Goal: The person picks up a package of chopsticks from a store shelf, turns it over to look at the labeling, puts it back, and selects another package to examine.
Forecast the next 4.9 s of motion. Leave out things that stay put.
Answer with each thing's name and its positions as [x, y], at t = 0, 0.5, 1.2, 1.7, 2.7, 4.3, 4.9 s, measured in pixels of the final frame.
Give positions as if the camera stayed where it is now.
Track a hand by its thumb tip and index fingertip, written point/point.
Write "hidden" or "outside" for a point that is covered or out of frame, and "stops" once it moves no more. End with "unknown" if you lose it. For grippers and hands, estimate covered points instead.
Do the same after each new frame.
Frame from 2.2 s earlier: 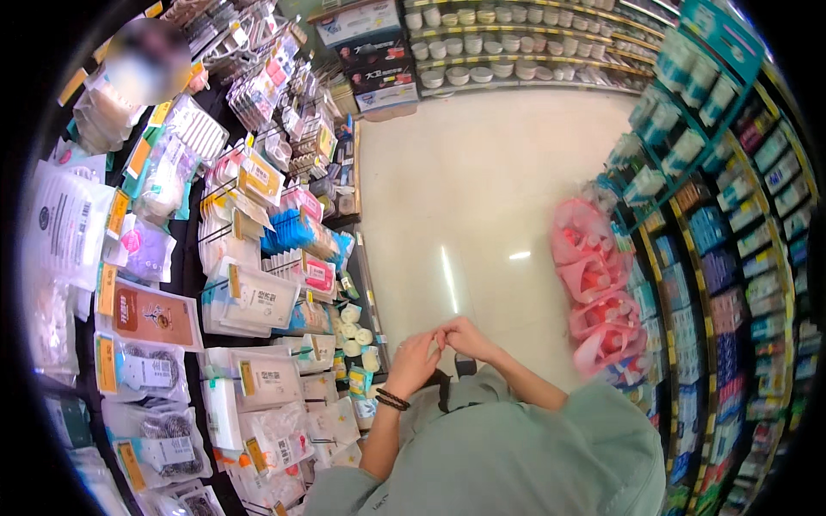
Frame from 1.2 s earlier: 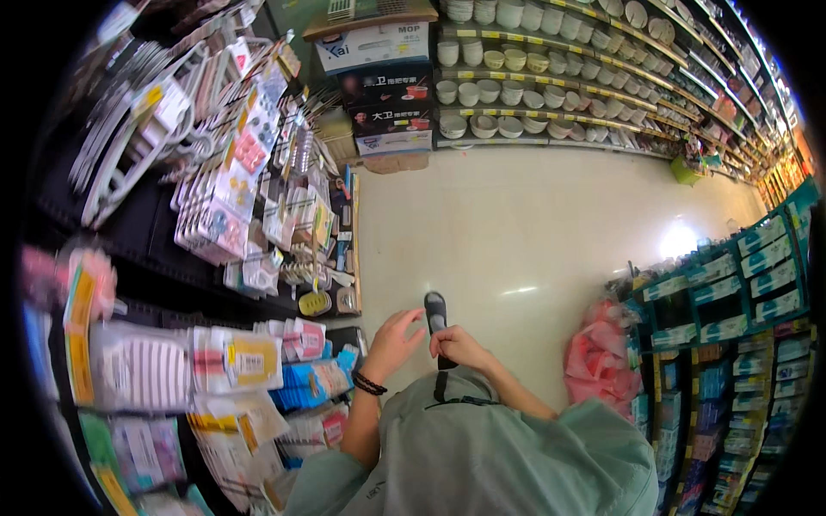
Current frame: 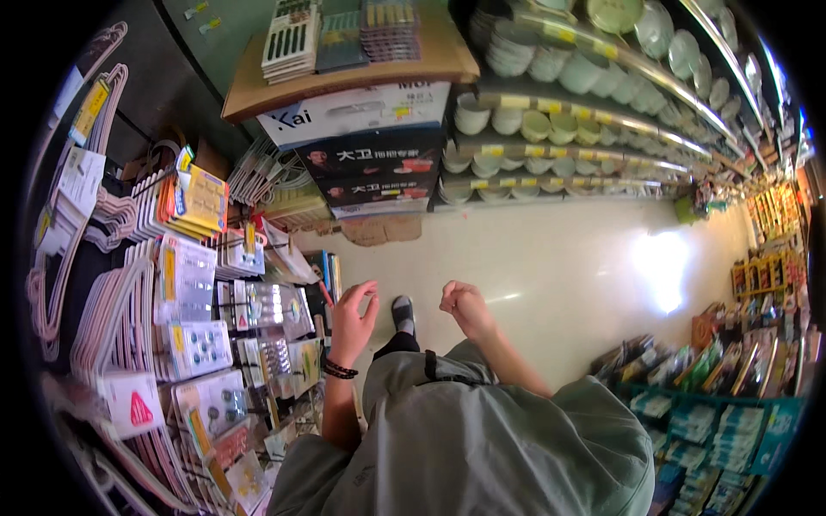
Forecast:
pack of steel chopsticks with yellow label: [339, 37] [339, 37] [335, 54] [325, 108] [528, 472] outside outside
left hand: [375, 298]/[373, 285] [357, 94]/[355, 70] [354, 120]/[356, 104] [364, 195]/[359, 183] [495, 421]/[479, 444] outside outside
right hand: [448, 300]/[444, 296] [383, 167]/[370, 161] [372, 141]/[352, 136] [361, 155]/[349, 157] [498, 444]/[494, 488] outside outside

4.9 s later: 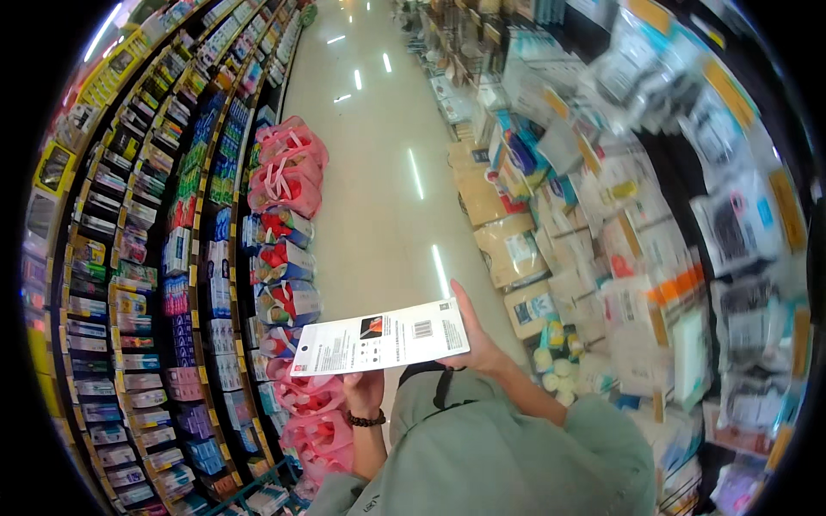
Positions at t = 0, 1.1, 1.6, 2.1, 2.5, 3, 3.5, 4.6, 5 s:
pack of steel chopsticks with yellow label: [381, 338] [351, 56] [355, 18] outside outside outside outside outside outside
left hand: [357, 376]/[352, 336] [323, 109]/[327, 104] [334, 59]/[334, 59] [342, 24]/[345, 23] outside outside outside outside outside
right hand: [435, 362]/[454, 282] [382, 87]/[404, 67] [382, 40]/[394, 26] [379, 14]/[392, 0] [379, 8]/[381, 2] outside/[379, 1] outside outside outside

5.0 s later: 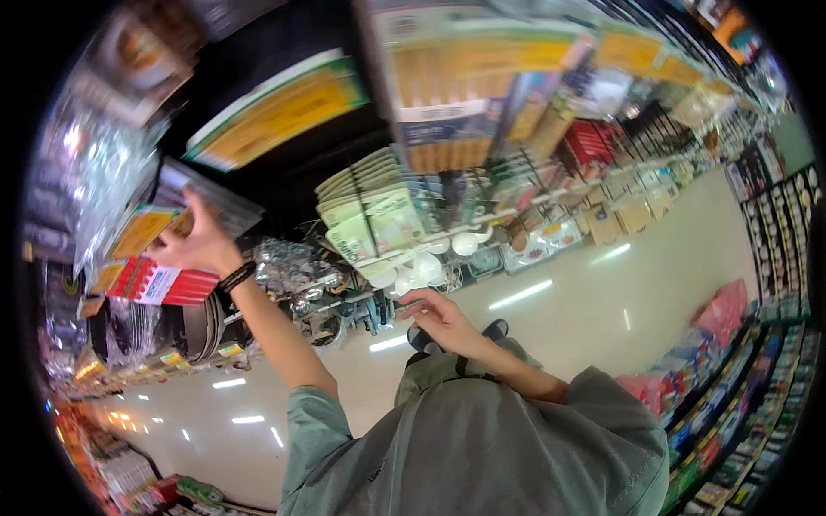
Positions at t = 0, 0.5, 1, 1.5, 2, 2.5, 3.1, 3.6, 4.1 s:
pack of steel chopsticks with yellow label: [206, 206] [284, 208] hidden hidden hidden hidden hidden hidden hidden
left hand: [187, 186]/[156, 210] [493, 274]/[495, 267] [651, 309]/[654, 310] [702, 281]/[703, 282] [727, 294]/[728, 295] [750, 279]/[751, 278] [765, 248]/[766, 248] [771, 239]/[771, 240] [774, 229]/[773, 230]
right hand: [416, 319]/[404, 300] [545, 302]/[541, 290] [651, 334]/[648, 328] [701, 303]/[697, 299] [729, 298]/[727, 294] [752, 281]/[751, 280] [761, 254]/[759, 253] [766, 237]/[763, 235] [773, 235]/[772, 234]

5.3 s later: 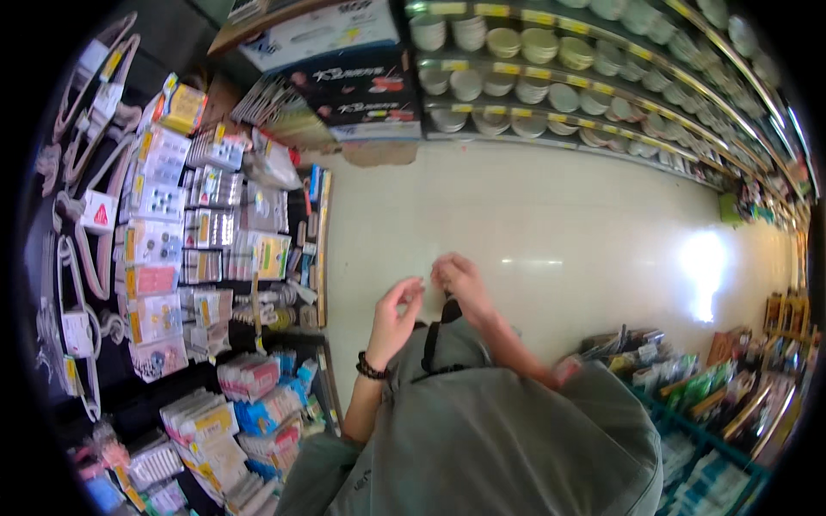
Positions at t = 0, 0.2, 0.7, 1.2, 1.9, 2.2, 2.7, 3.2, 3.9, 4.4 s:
pack of steel chopsticks with yellow label: hidden hidden outside outside [287, 3] [274, 20] [244, 116] [249, 266] [299, 421] [341, 501]
left hand: [418, 300]/[420, 284] [393, 259]/[394, 244] [318, 170]/[317, 159] [285, 60]/[284, 48] [289, 36]/[287, 25] [274, 74]/[277, 68] [279, 144]/[254, 137] [293, 246]/[257, 271] [301, 369]/[326, 424] [352, 477]/[361, 476]
right hand: [443, 266]/[435, 268] [409, 220]/[401, 225] [345, 136]/[342, 144] [303, 83]/[299, 89] [298, 56]/[290, 54] [307, 46]/[284, 47] [280, 136]/[268, 147] [283, 252]/[285, 264] [300, 384]/[307, 413] [329, 471]/[337, 492]

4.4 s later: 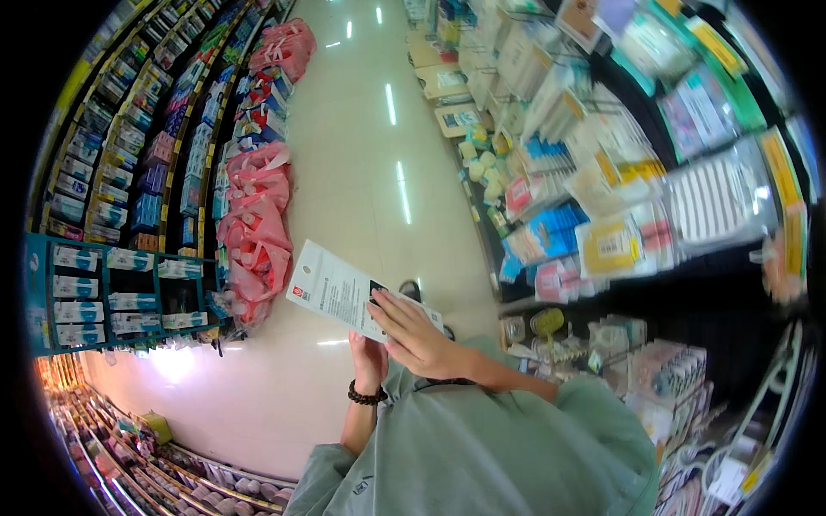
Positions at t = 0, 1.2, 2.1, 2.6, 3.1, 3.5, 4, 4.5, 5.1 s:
pack of steel chopsticks with yellow label: [361, 299] [292, 66] outside outside outside outside outside outside outside
left hand: [359, 335]/[364, 302] [283, 93]/[303, 86] [315, 14]/[329, 13] outside outside outside outside outside outside
right hand: [388, 347]/[372, 306] [272, 7]/[280, 9] outside outside outside outside outside outside outside

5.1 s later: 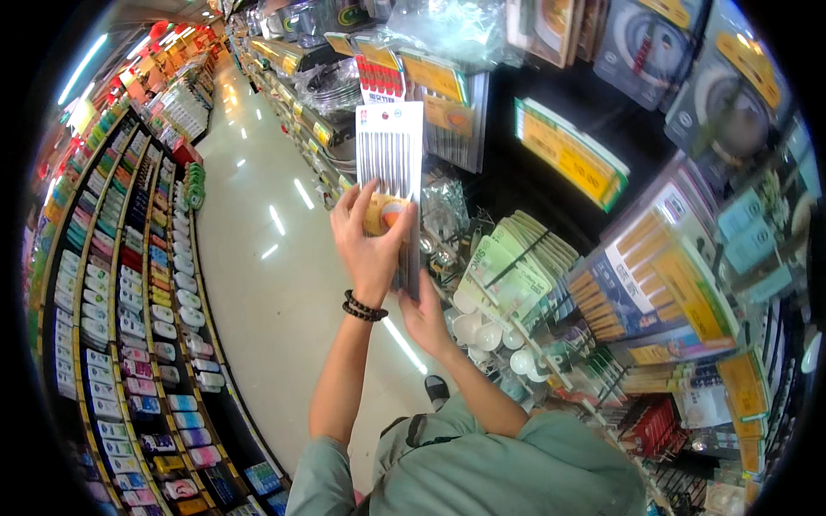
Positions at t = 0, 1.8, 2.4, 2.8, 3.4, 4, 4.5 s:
pack of steel chopsticks with yellow label: [390, 206] [446, 123] hidden hidden hidden hidden hidden
left hand: [409, 211]/[376, 184] [456, 142]/[444, 115] unknown
right hand: [398, 293]/[403, 263] [449, 363]/[461, 353] [436, 503]/[443, 499] [440, 506]/[443, 504] outside outside outside

